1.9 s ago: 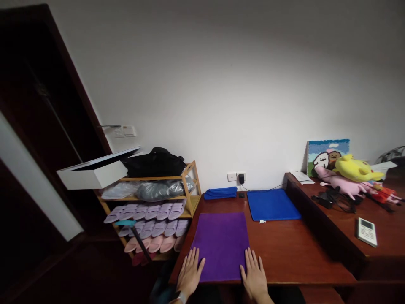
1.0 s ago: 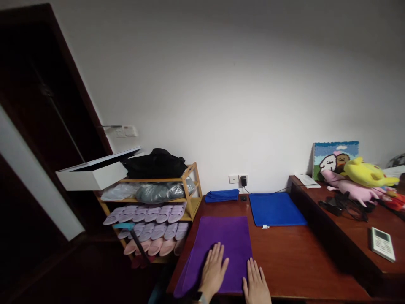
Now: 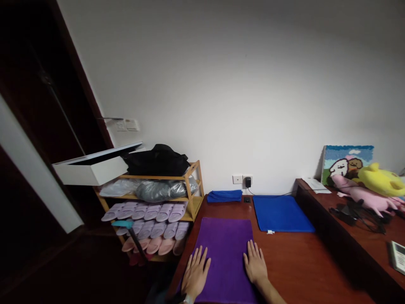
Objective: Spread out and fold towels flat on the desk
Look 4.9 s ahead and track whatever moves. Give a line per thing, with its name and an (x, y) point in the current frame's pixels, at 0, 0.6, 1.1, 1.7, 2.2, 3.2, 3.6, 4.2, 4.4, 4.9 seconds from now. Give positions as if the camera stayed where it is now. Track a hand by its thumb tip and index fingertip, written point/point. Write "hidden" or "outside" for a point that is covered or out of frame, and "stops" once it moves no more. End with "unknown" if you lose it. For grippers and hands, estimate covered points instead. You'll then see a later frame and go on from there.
left hand: (210, 261)/(207, 248) (211, 259)/(208, 246) (239, 252)/(238, 239) (238, 252)/(237, 239) (204, 251)/(200, 240) (204, 253)/(201, 241) (236, 234)/(235, 225) (213, 226)/(210, 220) (210, 226)/(207, 220) (209, 222)/(206, 217)
right hand: (244, 254)/(248, 242) (246, 255)/(250, 243) (245, 254)/(249, 243) (245, 243)/(249, 233) (245, 243)/(249, 233) (244, 229)/(249, 222) (244, 229)/(248, 222) unknown

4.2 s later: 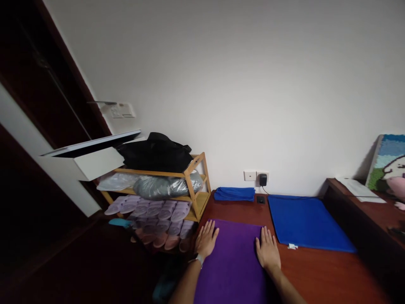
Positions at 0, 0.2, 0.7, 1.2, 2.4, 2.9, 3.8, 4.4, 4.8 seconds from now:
left hand: (220, 230)/(217, 222) (217, 230)/(213, 221) (216, 225)/(212, 217) (216, 224)/(212, 217) (256, 236)/(256, 225) (251, 233)/(249, 223) (217, 227)/(214, 218) (250, 243)/(248, 229) (219, 239)/(215, 228)

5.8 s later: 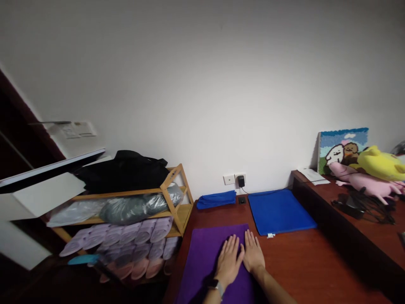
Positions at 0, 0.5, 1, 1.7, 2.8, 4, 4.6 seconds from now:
purple towel: (219, 266) (219, 271) (218, 271) (220, 266) (218, 276) stops
left hand: (239, 254)/(236, 238) (208, 263)/(203, 250) (207, 263)/(202, 251) (232, 266)/(229, 249) (205, 288)/(200, 268) (201, 301)/(196, 278) (199, 296)/(197, 276)
right hand: (242, 246)/(245, 233) (241, 246)/(246, 233) (242, 263)/(247, 247) (245, 265)/(248, 249) (248, 288)/(250, 267) (249, 292)/(251, 270) outside/(253, 288)

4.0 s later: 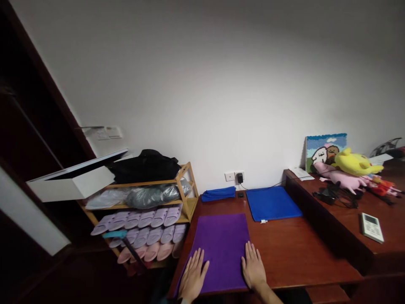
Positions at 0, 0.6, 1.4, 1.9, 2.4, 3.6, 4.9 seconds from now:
right hand: (243, 257)/(246, 244) (244, 273)/(247, 257) (243, 272)/(246, 257) (243, 264)/(247, 251) (242, 261)/(245, 247) (241, 249)/(245, 238) (242, 248)/(245, 237)

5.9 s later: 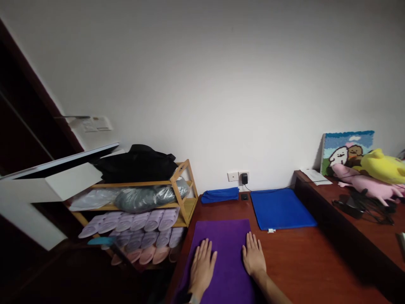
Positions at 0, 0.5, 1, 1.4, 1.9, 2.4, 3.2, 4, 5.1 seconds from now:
left hand: (217, 255)/(214, 241) (229, 249)/(227, 236) (209, 248)/(204, 236) (209, 248)/(205, 235) (242, 239)/(241, 226) (210, 236)/(206, 227) (210, 237)/(206, 228) (217, 229)/(215, 221) (241, 241)/(240, 226)
right hand: (244, 246)/(247, 234) (244, 248)/(247, 235) (243, 240)/(247, 230) (244, 235)/(247, 224) (244, 236)/(245, 225) (245, 236)/(246, 225) (242, 229)/(245, 220) stops

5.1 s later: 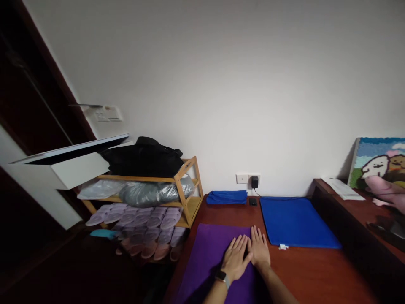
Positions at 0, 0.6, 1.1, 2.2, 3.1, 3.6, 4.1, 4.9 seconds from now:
purple towel: (223, 267) (224, 272) (223, 270) (223, 274) (220, 274) (222, 277) stops
left hand: (248, 253)/(248, 236) (215, 252)/(212, 236) (215, 250)/(211, 236) (207, 264)/(204, 247) (254, 283)/(252, 262) (202, 273)/(200, 254) (202, 272)/(200, 254) (207, 303)/(206, 276)
right hand: (249, 240)/(252, 228) (250, 240)/(253, 229) (249, 259)/(254, 245) (249, 263)/(254, 248) (250, 282)/(250, 261) (249, 278)/(254, 260) (253, 303)/(256, 279) (254, 303)/(258, 279)

